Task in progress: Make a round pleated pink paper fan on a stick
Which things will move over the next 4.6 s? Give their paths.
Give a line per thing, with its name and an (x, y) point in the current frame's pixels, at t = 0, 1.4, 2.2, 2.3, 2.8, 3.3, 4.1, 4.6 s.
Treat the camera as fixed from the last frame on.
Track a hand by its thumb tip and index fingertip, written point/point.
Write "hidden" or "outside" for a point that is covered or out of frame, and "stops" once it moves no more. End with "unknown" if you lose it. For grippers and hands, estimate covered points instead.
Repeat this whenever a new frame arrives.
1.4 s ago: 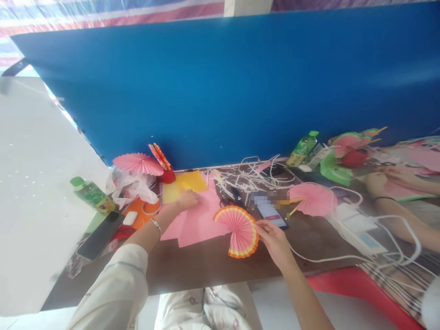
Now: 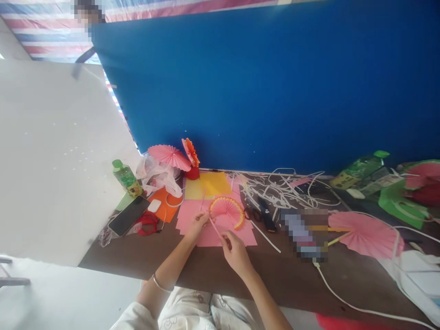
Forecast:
pink pleated paper fan with orange-yellow rim: (227, 212) (211, 201) (212, 201) (212, 201) (210, 201) (209, 202) (213, 202) (225, 201)
left hand: (207, 211)/(209, 212) (201, 212)/(202, 214) (200, 211)/(200, 212) (200, 211)/(201, 212) (199, 210)/(201, 211) (198, 209)/(200, 209) (191, 207)/(197, 205) (180, 211)/(185, 209)
right hand: (223, 238)/(220, 240) (227, 210)/(225, 211) (225, 209)/(224, 210) (225, 209)/(225, 211) (219, 209)/(221, 209) (223, 210)/(220, 211) (234, 210)/(224, 206) (235, 214)/(230, 209)

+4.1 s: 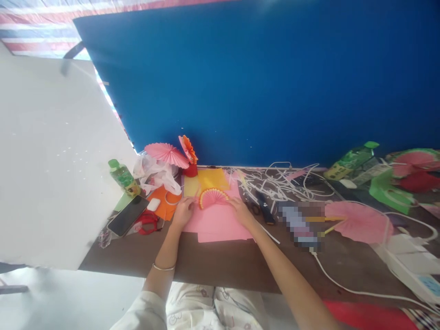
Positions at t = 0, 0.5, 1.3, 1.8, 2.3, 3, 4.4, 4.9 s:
pink pleated paper fan with orange-yellow rim: (213, 197) (223, 197) stops
thin roll of white tape: hidden (183, 201) (214, 207) (214, 211) (211, 213) (210, 212) (198, 209) (194, 211)
left hand: (190, 204)/(196, 201) (180, 209)/(185, 206) (210, 217)/(213, 213) (212, 220)/(217, 217) (211, 221)/(217, 219) (212, 221)/(215, 219) (206, 215)/(204, 210) (197, 216)/(202, 213)
right hand: (233, 205)/(223, 201) (234, 208)/(229, 204) (222, 215)/(223, 207) (221, 215)/(218, 211) (221, 214)/(221, 215) (222, 215)/(221, 216) (262, 212)/(268, 207) (278, 216)/(278, 211)

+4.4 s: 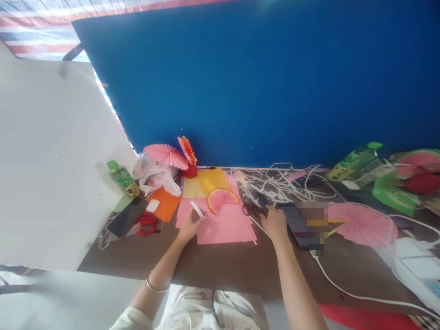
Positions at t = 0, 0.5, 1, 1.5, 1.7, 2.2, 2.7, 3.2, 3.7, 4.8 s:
black and yellow utility knife: (264, 205) (271, 210) (259, 232) (246, 244) (242, 241) (235, 240) (231, 239) (225, 239) (220, 238) (214, 236)
left hand: (205, 217)/(203, 211) (196, 217)/(201, 214) (189, 211)/(192, 209) (194, 204)/(199, 200) (189, 197)/(195, 195) (190, 197)/(197, 193) (192, 205)/(185, 215) (194, 202)/(189, 211) (193, 204)/(188, 211) (194, 204)/(184, 210)
right hand: (262, 213)/(268, 208) (279, 218)/(278, 213) (270, 239)/(264, 232) (253, 255)/(245, 240) (247, 252)/(239, 237) (238, 251)/(236, 237) (233, 250)/(232, 238) (229, 249)/(227, 235) (226, 249)/(224, 235) (223, 249)/(219, 232)

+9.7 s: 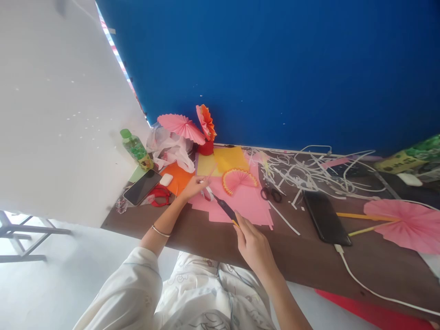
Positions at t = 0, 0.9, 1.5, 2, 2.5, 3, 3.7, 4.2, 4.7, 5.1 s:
thin roll of white tape: (208, 192) (205, 191) (204, 189) (204, 190) (203, 192) (202, 194) (201, 193) (200, 187) (212, 188) (226, 196)
black and yellow utility knife: (228, 211) (224, 209) (224, 207) (223, 209) (224, 208) (225, 212) (226, 212) (270, 209) (285, 201) (293, 209)
right hand: (237, 226)/(234, 210) (233, 225)/(230, 209) (235, 223)/(230, 207) (232, 224)/(228, 207) (233, 222)/(229, 207) (230, 221)/(229, 207) (233, 222)/(228, 208) (272, 219)/(273, 205) (289, 214)/(287, 201) (246, 209)/(236, 202)

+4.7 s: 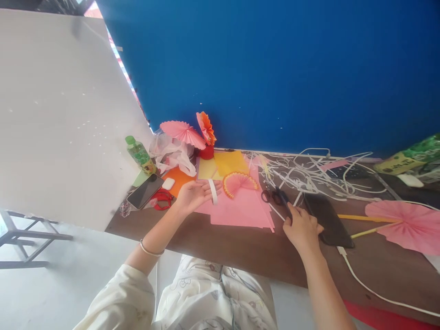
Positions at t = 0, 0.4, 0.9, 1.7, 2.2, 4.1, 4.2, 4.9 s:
pink pleated paper fan with orange-yellow rim: (239, 183) (239, 183) (239, 183) (239, 183) (239, 183) (239, 183) (239, 183) (248, 186)
thin roll of white tape: (212, 191) (227, 198) (229, 203) (226, 206) (227, 207) (204, 188) stops
small strip of white tape: hidden hidden hidden hidden hidden (246, 207) (249, 208) (259, 209)
left hand: (204, 187)/(212, 182) (232, 211)/(232, 193) (233, 219)/(233, 205) (227, 220)/(225, 207) (229, 221)/(227, 207) (207, 198)/(209, 194) (213, 195)/(214, 189) (244, 191)/(238, 195)
right hand: (289, 216)/(287, 204) (246, 210)/(236, 203) (240, 212)/(228, 207) (237, 212)/(227, 209) (235, 213)/(226, 211) (251, 208)/(250, 209) (253, 209)/(252, 209) (264, 211)/(261, 210)

